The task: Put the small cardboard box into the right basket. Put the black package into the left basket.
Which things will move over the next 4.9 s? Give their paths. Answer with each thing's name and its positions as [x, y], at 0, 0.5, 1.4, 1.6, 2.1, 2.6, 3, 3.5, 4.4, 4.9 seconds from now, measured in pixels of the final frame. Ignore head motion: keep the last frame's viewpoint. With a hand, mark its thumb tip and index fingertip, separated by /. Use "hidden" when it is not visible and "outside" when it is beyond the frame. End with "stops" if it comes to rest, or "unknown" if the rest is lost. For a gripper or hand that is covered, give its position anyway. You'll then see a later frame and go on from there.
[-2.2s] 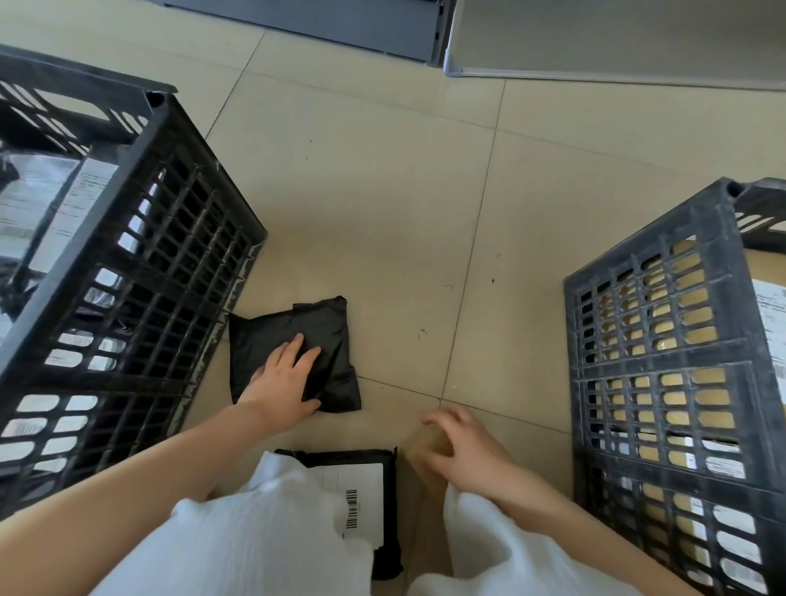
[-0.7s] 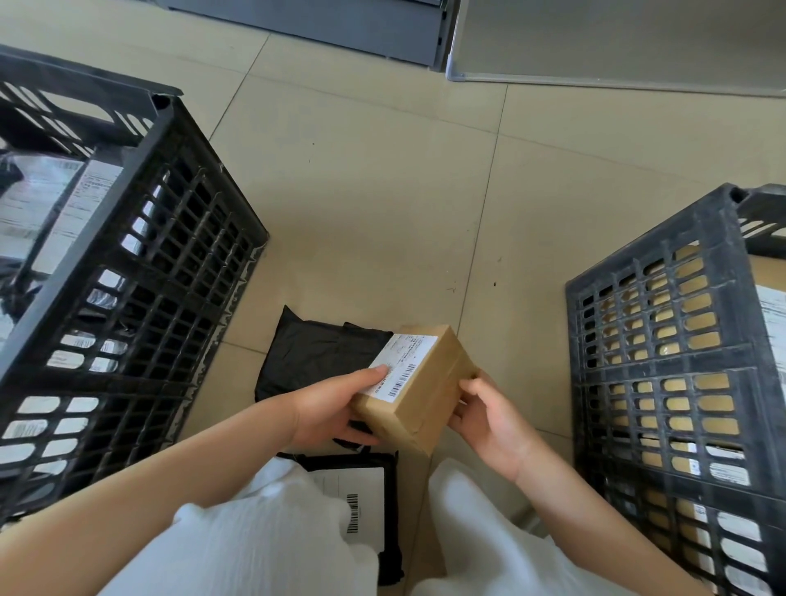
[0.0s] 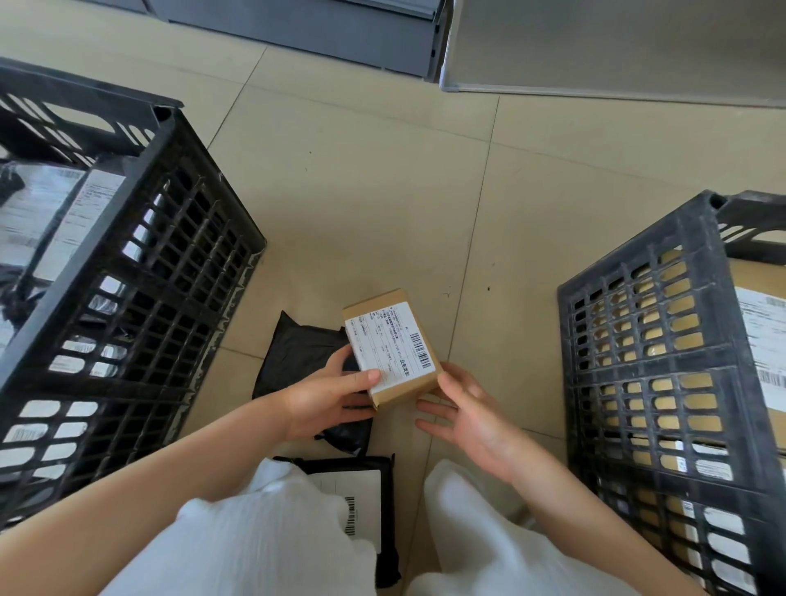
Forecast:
small cardboard box: [391, 349] [444, 320] outside outside outside outside outside outside outside outside
left hand: [388, 387]/[371, 345] [426, 326]/[408, 296] outside/[757, 284] outside [768, 458]/[780, 386] [734, 444]/[764, 381] [721, 442]/[764, 384] [725, 437]/[765, 381] [520, 299]/[540, 269] [346, 387]/[357, 354]
right hand: [432, 371]/[430, 366] [480, 356]/[472, 344] outside outside outside outside outside outside outside [535, 348]/[553, 302]

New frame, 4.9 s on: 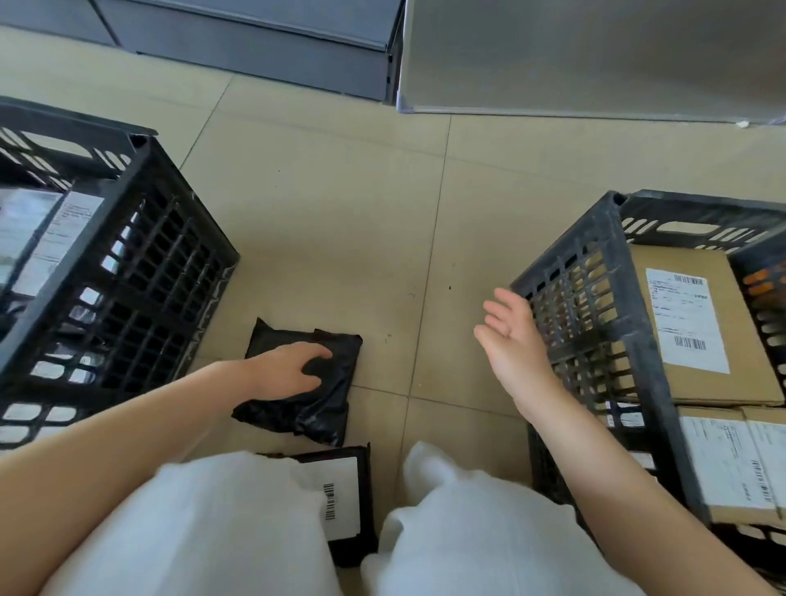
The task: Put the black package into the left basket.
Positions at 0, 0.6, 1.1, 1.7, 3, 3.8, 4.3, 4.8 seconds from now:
black plastic package with white label: [303, 383] [296, 367] [301, 363] [302, 364] [343, 358] [303, 288] [140, 219] outside
left hand: [319, 380]/[329, 351] [291, 412]/[307, 370] [287, 410]/[297, 397] [277, 406]/[291, 397] [302, 349]/[316, 360] [288, 287]/[297, 280] [162, 221]/[168, 213] outside
right hand: [480, 329]/[494, 290] [416, 378]/[424, 358] [408, 383]/[415, 366] [412, 386]/[417, 370] [376, 378]/[375, 370] [353, 293]/[349, 293] [237, 207]/[228, 224] [43, 241]/[10, 198]

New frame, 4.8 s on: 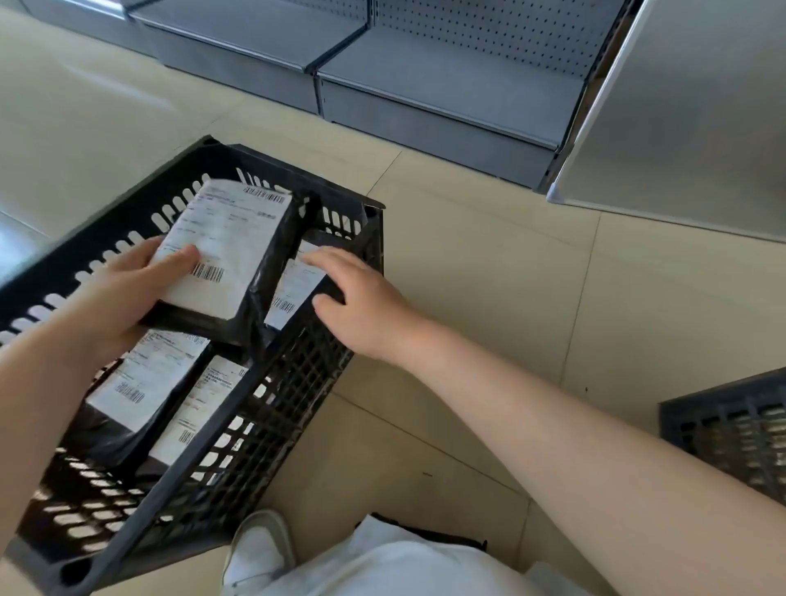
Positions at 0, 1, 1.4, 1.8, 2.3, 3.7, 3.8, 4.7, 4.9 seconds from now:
black plastic package with white label: [224, 258] [190, 413] [192, 411] [191, 411] [193, 401] stops
black plastic package with white label: [430, 536] [430, 536] [430, 536] [430, 536] [430, 536] [448, 579] [448, 578] [473, 506] [473, 489]
left hand: [198, 252]/[200, 242] [172, 427]/[189, 393] [214, 413]/[197, 387] [219, 407]/[189, 364] [258, 290]/[269, 262] [399, 549]/[409, 528] [402, 538]/[412, 524] [444, 466]/[434, 423] [434, 430]/[402, 399]
right hand: [318, 293]/[301, 252] [332, 366]/[277, 320] [332, 364]/[277, 318] [344, 363]/[290, 321] [459, 312]/[441, 253] [498, 538]/[497, 516] [496, 535]/[495, 515] [492, 511]/[500, 500] [495, 499]/[495, 490]

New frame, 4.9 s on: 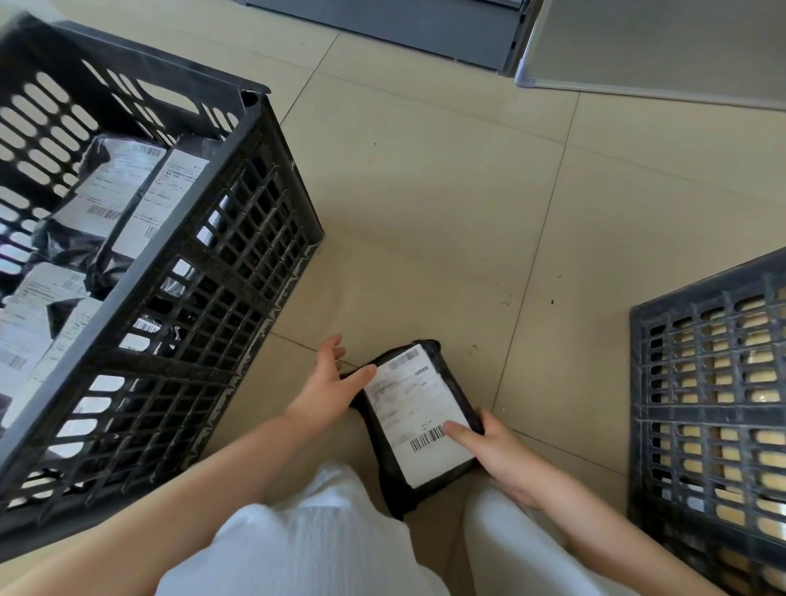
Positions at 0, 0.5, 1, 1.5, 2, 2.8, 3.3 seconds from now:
black plastic package with white label: [415, 420] [419, 366] [404, 334] [193, 205] outside outside outside
left hand: [373, 363]/[341, 333] [400, 381]/[373, 342] [357, 345]/[361, 324] [126, 225]/[134, 196] outside outside [51, 298]/outside
right hand: [443, 426]/[447, 416] [437, 391]/[430, 380] [431, 377]/[425, 372] [346, 275]/[345, 276] [167, 324]/[88, 255] [148, 338]/[97, 266] [157, 332]/[97, 267]

